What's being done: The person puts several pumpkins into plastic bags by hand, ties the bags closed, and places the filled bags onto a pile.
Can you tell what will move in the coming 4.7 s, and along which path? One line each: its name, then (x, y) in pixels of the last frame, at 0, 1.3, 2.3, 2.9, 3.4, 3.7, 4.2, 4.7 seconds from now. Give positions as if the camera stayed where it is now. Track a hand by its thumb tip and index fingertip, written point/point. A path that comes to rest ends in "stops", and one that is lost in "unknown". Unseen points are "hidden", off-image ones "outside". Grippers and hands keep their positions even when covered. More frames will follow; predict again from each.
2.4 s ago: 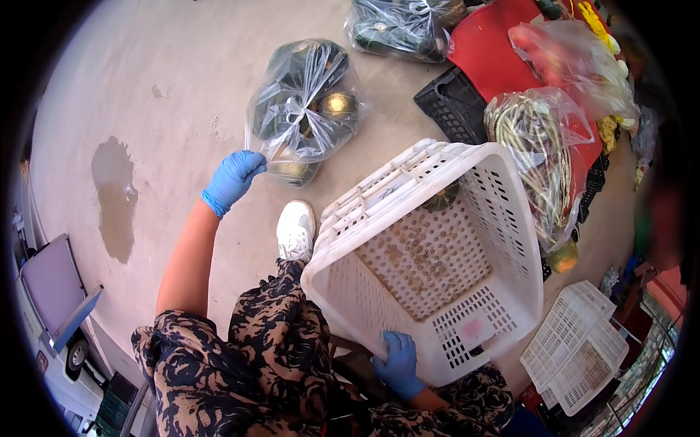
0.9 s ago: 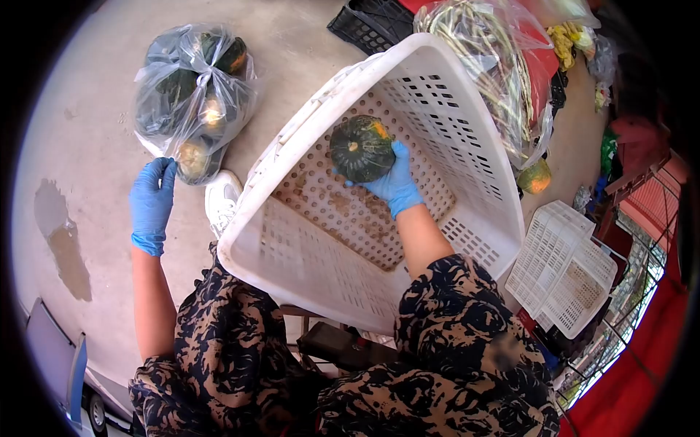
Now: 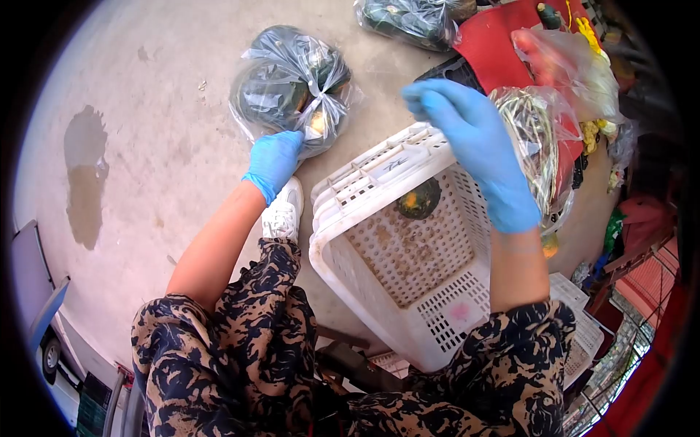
clear plastic bag of pumpkins: (291, 94) (266, 100) (291, 98) (304, 97) (294, 102) (280, 103) (270, 101) (250, 106)
dark green pumpkin with an orange patch: (418, 197) (418, 197) (418, 197) (418, 197) (418, 197) (398, 191) (448, 223) (301, 118)
green striped pumpkin: hidden hidden (596, 273) (554, 207) hidden hidden hidden hidden
left hand: (296, 146)/(294, 143) (286, 150)/(295, 124) (279, 157)/(280, 148) (293, 156)/(292, 148) (276, 159)/(282, 150) (270, 161)/(281, 149) (277, 174)/(287, 168) (279, 176)/(285, 171)
right hand: (429, 98)/(414, 95) (316, 152)/(300, 133) (595, 291)/(597, 273) (556, 219)/(565, 206) (432, 239)/(448, 210) (387, 202)/(396, 166) (476, 228)/(454, 199) (349, 80)/(313, 86)

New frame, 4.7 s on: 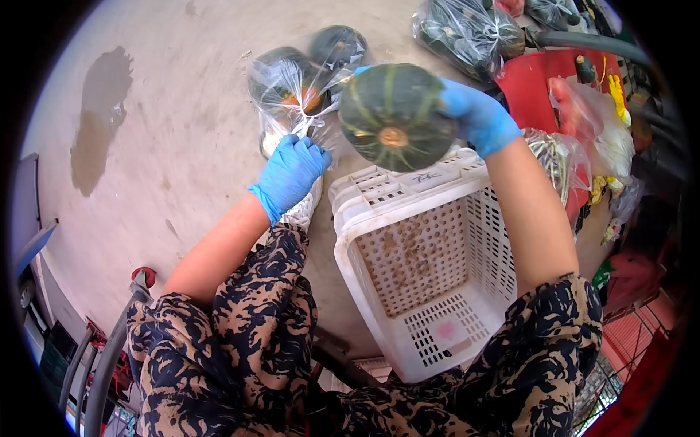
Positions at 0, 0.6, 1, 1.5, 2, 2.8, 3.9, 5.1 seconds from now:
clear plastic bag of pumpkins: (302, 87) (313, 93) (316, 95) (313, 97) (312, 106) (343, 97) (312, 96) (328, 121)
dark green pumpkin with an orange patch: (396, 117) (337, 136) (331, 132) (331, 132) (331, 132) hidden hidden hidden
left hand: (313, 164)/(321, 160) (326, 174)/(325, 175) (330, 166)/(339, 163) (263, 129)/(258, 116) (307, 93)/(310, 78) (327, 89)/(318, 79) (218, 55)/(241, 48) (352, 69)/(347, 86)
right hand: (437, 96)/(385, 87) (325, 122)/(332, 136) (376, 162)/(373, 139) (363, 97)/(370, 97) (345, 77)/(345, 96) (397, 43)/(404, 64) (424, 42)/(427, 52) (310, 92)/(307, 93)

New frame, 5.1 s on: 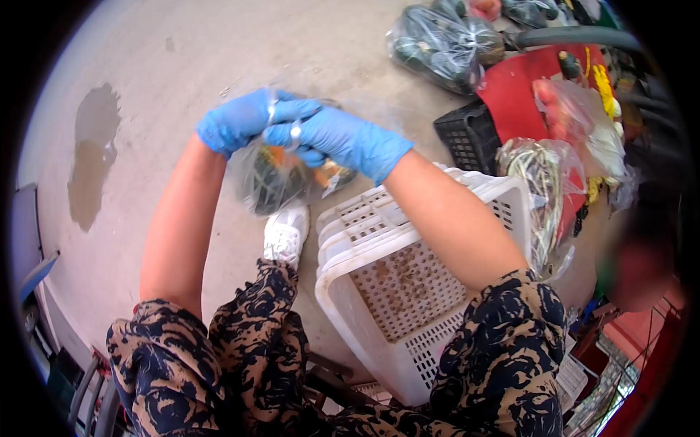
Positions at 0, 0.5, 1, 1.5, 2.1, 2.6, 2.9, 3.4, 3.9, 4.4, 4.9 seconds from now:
clear plastic bag of pumpkins: (293, 164) (278, 159) (283, 150) (277, 156) (279, 158) (284, 156) (284, 163) (275, 144) (379, 66) (404, 70) (408, 97)
white plastic basket with a pink mark: (416, 284) (416, 284) (416, 284) (416, 284) (416, 284) (416, 284) (416, 284) (416, 284) (427, 278) (436, 276) (442, 318)
left hand: (312, 106)/(312, 122) (285, 100)/(295, 98) (263, 134)/(270, 134) (264, 140)/(276, 113) (288, 134)/(287, 131) (260, 121)/(267, 112) (285, 126)/(286, 116) (277, 112)/(273, 121) (400, 25)/(369, 32) (381, 58)/(385, 50) unknown
right hand: (269, 137)/(268, 138) (264, 136)/(281, 147) (316, 110)/(322, 120) (295, 114)/(287, 126) (291, 122)/(291, 133) (306, 103)/(314, 114) (279, 131)/(283, 127) (486, 229)/(484, 218) (483, 376)/(479, 370) (441, 396)/(443, 389) (471, 396)/(477, 392)

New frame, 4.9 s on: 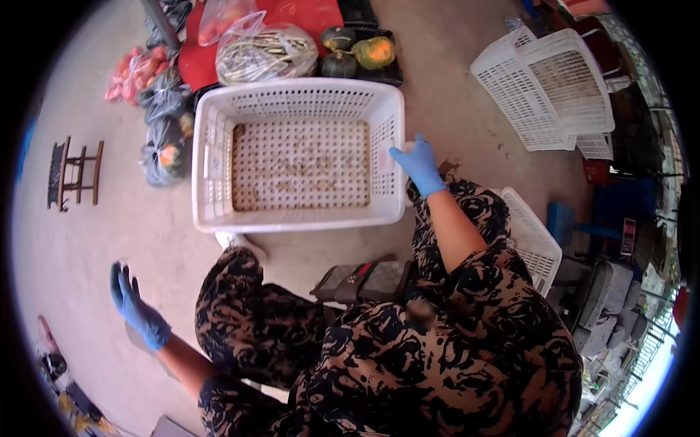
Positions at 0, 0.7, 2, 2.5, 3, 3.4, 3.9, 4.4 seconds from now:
white plastic basket with a pink mark: (300, 158) (318, 161) (602, 175) (587, 213) (577, 217) (579, 213) (663, 142) (583, 52)
left hand: (122, 280)/(116, 268) (270, 245)/(282, 229) (587, 228)/(587, 203) (568, 240)/(568, 220) (563, 231)/(555, 215) (556, 234)/(551, 221) (496, 156)/(486, 133) (346, 192)/(344, 184)
right hand: (394, 154)/(407, 146) (387, 222)/(404, 199) (533, 254)/(534, 242) (541, 289)/(542, 280) (550, 288)/(546, 279) (546, 294)/(546, 280) (654, 157)/(645, 143) (584, 95)/(578, 90)

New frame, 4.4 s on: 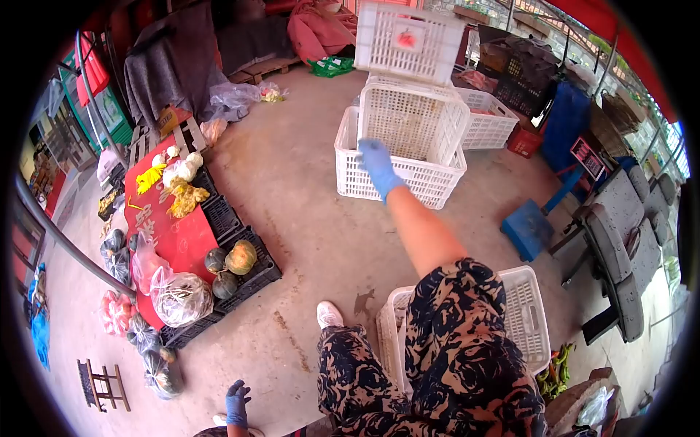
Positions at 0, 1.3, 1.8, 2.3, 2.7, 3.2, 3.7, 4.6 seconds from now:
left hand: (242, 388)/(242, 381) outside outside/(159, 434) outside outside outside unknown
right hand: (361, 144)/(359, 145) (268, 334)/(265, 335) (270, 312)/(265, 314) (265, 340)/(257, 341) (290, 324)/(288, 333) (245, 367)/(240, 358) unknown

